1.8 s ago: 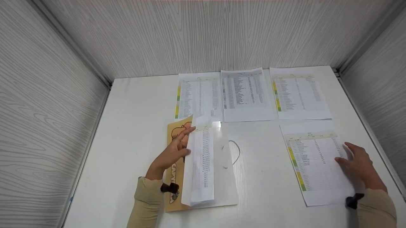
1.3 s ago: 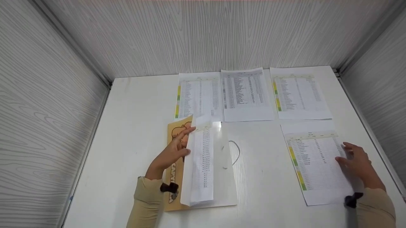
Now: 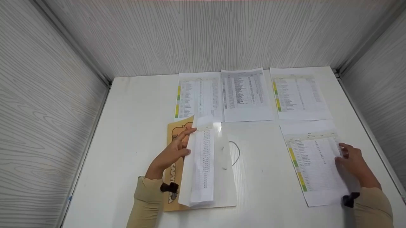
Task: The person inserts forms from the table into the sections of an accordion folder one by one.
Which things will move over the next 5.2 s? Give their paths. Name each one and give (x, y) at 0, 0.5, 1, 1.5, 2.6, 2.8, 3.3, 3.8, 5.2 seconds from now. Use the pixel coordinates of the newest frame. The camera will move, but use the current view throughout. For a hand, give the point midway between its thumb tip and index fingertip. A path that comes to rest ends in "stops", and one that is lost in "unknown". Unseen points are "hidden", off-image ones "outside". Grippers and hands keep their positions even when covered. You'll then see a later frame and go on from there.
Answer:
form with yellow-green margin: (315, 162) (317, 163) (315, 161) (315, 165) (314, 162) (313, 163) (311, 162) (313, 162) (303, 126)
right hand: (335, 148) (335, 146) (335, 149) (338, 149) (337, 149) (334, 148) (334, 147) (332, 145) (325, 115)

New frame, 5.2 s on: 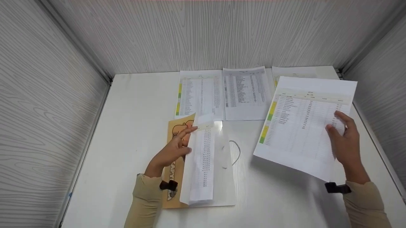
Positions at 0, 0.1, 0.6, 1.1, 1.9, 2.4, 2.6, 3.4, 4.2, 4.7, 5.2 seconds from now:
form with yellow-green margin: (304, 126) (299, 127) (280, 130) (263, 135) (250, 142) (249, 150) (245, 154) (233, 157) (223, 156) (222, 158) (220, 158)
right hand: (328, 115) (322, 114) (302, 116) (283, 120) (267, 126) (266, 131) (261, 134) (247, 137) (232, 137) (234, 137) (225, 139)

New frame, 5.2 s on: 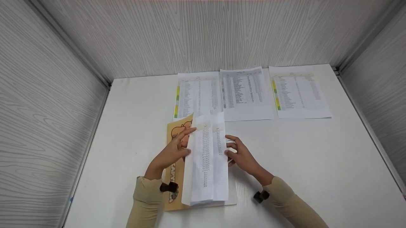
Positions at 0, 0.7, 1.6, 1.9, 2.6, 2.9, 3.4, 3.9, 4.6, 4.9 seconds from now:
tan cartoon accordion folder: (197, 163) (197, 163) (197, 163) (198, 163) (198, 162) (198, 162) (197, 163) (197, 164) (208, 163) (208, 163)
form with yellow-green margin: (299, 91) (299, 91) (299, 91) (299, 91) (299, 91) (299, 91) (296, 97) (298, 109) (304, 106) (303, 106)
right hand: (223, 140) (218, 146) (263, 120) (280, 115) (292, 119) (291, 121) (293, 129) (295, 143) (302, 126) (298, 122)

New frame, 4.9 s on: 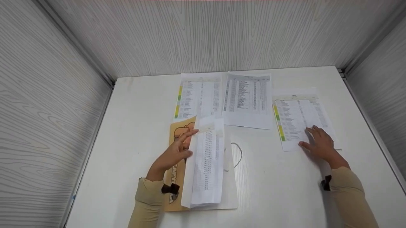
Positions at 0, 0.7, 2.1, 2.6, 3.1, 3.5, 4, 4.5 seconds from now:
form with yellow-green margin: (304, 118) (308, 125) (306, 156) (306, 158) (303, 163) (309, 163) (317, 148) (294, 140)
right hand: (299, 133) (305, 141) (317, 154) (316, 153) (320, 154) (326, 151) (339, 139) (316, 130)

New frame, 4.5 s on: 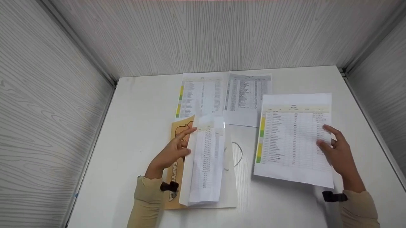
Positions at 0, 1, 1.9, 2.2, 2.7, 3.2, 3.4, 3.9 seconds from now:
form with yellow-green margin: (295, 139) (261, 135) (245, 152) (240, 156) (235, 156) (230, 157) stops
right hand: (316, 129) (280, 127) (263, 138) (256, 141) (251, 142) (236, 142) (240, 144) (233, 146)

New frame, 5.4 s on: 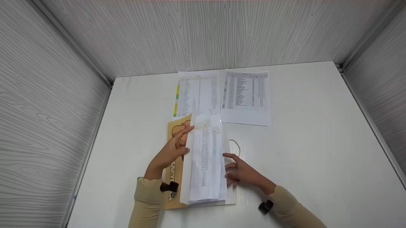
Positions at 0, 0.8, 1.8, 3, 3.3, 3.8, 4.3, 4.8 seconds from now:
grayscale printed form: (246, 96) (246, 96) (250, 100) (268, 123) (268, 123) (269, 123) (273, 123) (278, 121)
right hand: (221, 161) (252, 121) (264, 122) (286, 134) (282, 123) (282, 120) (287, 121) (297, 115)

